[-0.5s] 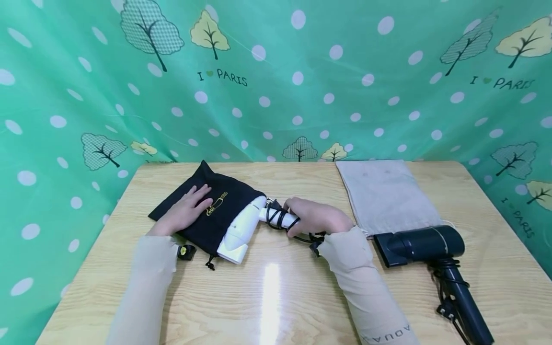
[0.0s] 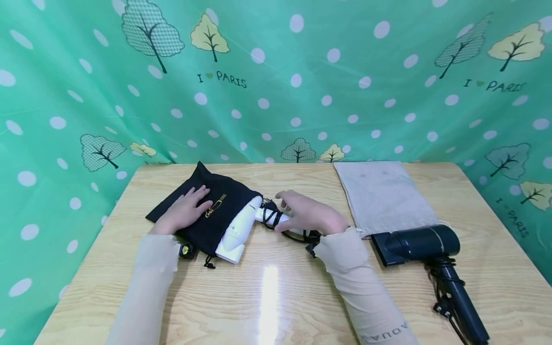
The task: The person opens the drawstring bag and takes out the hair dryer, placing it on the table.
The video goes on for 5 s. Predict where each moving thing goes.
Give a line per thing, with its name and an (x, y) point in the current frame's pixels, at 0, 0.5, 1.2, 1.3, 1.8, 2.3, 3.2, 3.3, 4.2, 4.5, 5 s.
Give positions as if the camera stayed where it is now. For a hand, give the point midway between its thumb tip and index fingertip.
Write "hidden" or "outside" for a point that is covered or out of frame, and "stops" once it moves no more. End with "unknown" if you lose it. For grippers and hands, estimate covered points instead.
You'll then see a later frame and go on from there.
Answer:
white hair dryer: (249, 218) (248, 218) (249, 217) (250, 218) (254, 220) (261, 221) (262, 220) (263, 220) (272, 219) stops
left hand: (206, 196) (220, 195) (219, 196) unknown
right hand: (272, 214) (263, 217) (267, 221) (267, 223) (273, 228) (281, 226) (281, 225) (283, 225) (288, 220) stops

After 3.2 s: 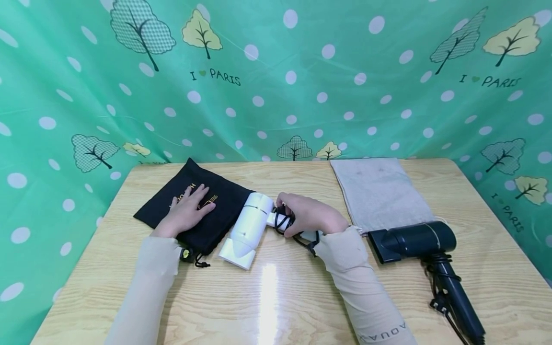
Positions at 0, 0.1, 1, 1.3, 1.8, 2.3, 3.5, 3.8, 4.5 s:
white hair dryer: (258, 219) (259, 220) (268, 217) (269, 218) (268, 217) (272, 213) (288, 193) (292, 188) (294, 183)
left hand: (207, 197) (207, 197) (213, 197) (225, 199) (231, 208) (230, 210) (224, 215) (224, 217) (220, 222)
right hand: (278, 223) (279, 223) (285, 218) (282, 216) (282, 217) (286, 213) (298, 200) (302, 193) (303, 193)

